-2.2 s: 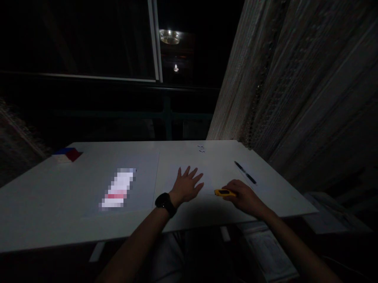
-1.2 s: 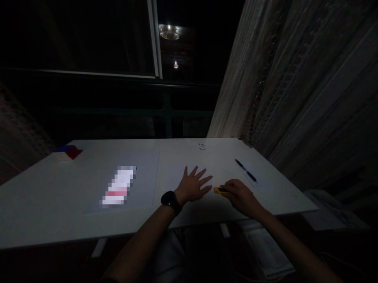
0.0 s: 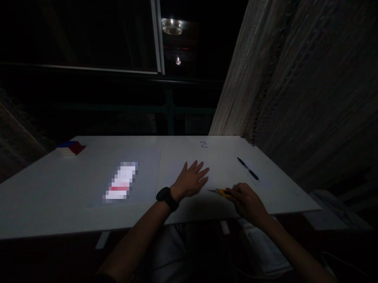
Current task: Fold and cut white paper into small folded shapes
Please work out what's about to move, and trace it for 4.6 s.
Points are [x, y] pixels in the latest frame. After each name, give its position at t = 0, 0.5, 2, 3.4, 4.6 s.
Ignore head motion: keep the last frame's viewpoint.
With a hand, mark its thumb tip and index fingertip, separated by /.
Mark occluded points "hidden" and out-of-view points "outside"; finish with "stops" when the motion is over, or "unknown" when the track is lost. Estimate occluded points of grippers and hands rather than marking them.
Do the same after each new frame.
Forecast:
yellow utility knife: [228, 194] [227, 194] [223, 197] [220, 193] [220, 184]
left hand: [206, 181]/[208, 169] [195, 181]/[197, 170] unknown
right hand: [229, 197]/[225, 191] [228, 197]/[224, 192] [225, 200]/[221, 195] [221, 196]/[216, 189] [222, 185]/[218, 186]

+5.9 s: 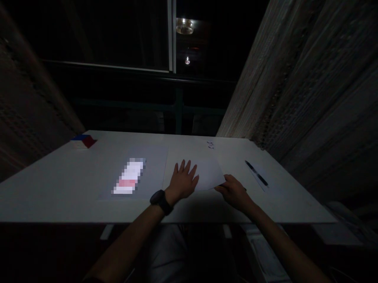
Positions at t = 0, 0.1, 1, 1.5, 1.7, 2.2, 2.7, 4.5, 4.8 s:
yellow utility knife: [222, 189] [222, 189] [219, 193] [218, 194] [218, 194] [217, 194] [214, 194] hidden [208, 198]
left hand: [199, 179]/[197, 167] [198, 179]/[196, 167] [201, 179]/[198, 167] [201, 180]/[199, 167] [201, 179]/[199, 167] [197, 175]/[196, 164] [191, 175]/[192, 165] [190, 172]/[193, 163] [190, 172]/[193, 163]
right hand: [217, 188]/[216, 189] [218, 189]/[215, 189] [214, 193]/[212, 188] [216, 195]/[213, 191] [214, 194]/[212, 191] [214, 195]/[211, 192] [211, 195]/[209, 193] unknown

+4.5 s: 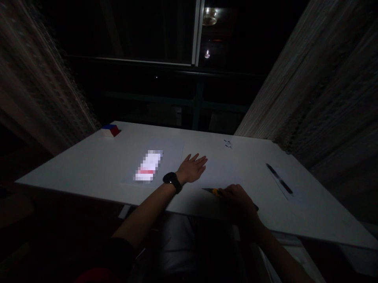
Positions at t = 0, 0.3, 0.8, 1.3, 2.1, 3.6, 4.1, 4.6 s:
yellow utility knife: hidden [223, 196] [216, 196] [222, 194] [287, 176] [292, 186] stops
white paper sheet: hidden hidden hidden hidden hidden [205, 154] [190, 150] [176, 156]

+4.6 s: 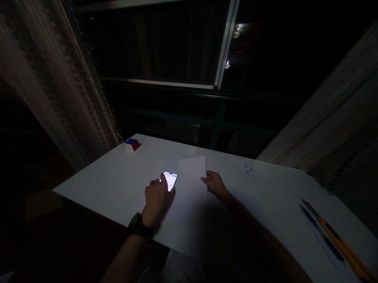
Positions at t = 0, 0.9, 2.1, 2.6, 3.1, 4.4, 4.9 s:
white paper sheet: [227, 211] [227, 211] [238, 192] [242, 189] [247, 198] [247, 190] [242, 192]
white paper sheet: [192, 179] [180, 190] hidden hidden hidden hidden hidden
left hand: [172, 187]/[163, 175] [174, 184]/[165, 178] [224, 174]/[222, 171] [224, 176]/[218, 167] [218, 171]/[217, 169] [224, 176]/[216, 164] [229, 186]/[227, 184]
right hand: [201, 178]/[200, 175] [187, 181]/[190, 178] [252, 187]/[254, 187] [259, 188]/[259, 186] [256, 196]/[253, 189] [263, 187]/[259, 172] [257, 189]/[254, 172]

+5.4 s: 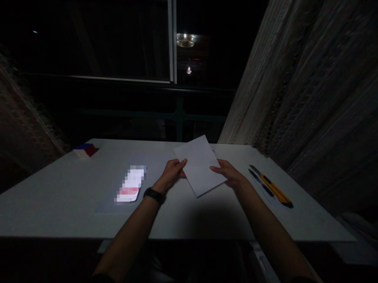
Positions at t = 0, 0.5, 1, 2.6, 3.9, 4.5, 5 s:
white paper sheet: [200, 165] [194, 160] [196, 163] [211, 174] [187, 174] [191, 172] [194, 170]
left hand: [189, 161]/[187, 165] [179, 155]/[176, 162] [181, 156]/[177, 164] [187, 164]/[186, 157] [185, 160]/[180, 163] [188, 160]/[184, 154] [187, 159]/[188, 151]
right hand: [212, 169]/[207, 164] [222, 186]/[207, 163] [220, 180]/[208, 166] [217, 172]/[210, 160] [192, 179]/[187, 167] [196, 168]/[202, 154] [195, 168]/[204, 153]

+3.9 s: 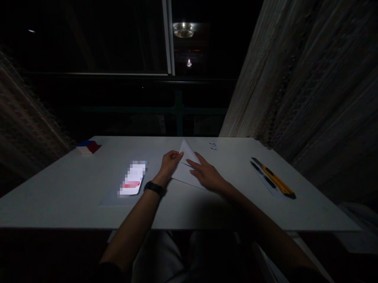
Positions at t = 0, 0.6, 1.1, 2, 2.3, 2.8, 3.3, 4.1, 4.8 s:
white paper sheet: [187, 167] [191, 165] [194, 163] [193, 160] [191, 161] [190, 160] [192, 159] [195, 155] [193, 158]
left hand: [185, 153]/[180, 156] [187, 153]/[184, 148] [187, 152]/[188, 144] [185, 151]/[186, 144] [183, 150]/[182, 144] [183, 150]/[180, 143] [184, 150]/[182, 143] [189, 147]/[186, 139] [187, 150]/[185, 144]
right hand: [192, 172]/[187, 160] [195, 161]/[202, 147] [195, 161]/[204, 146] [185, 145]/[191, 134] [183, 145]/[188, 134] [182, 142]/[187, 134] [182, 136]/[187, 127] [187, 135]/[190, 124] [190, 130]/[193, 122]

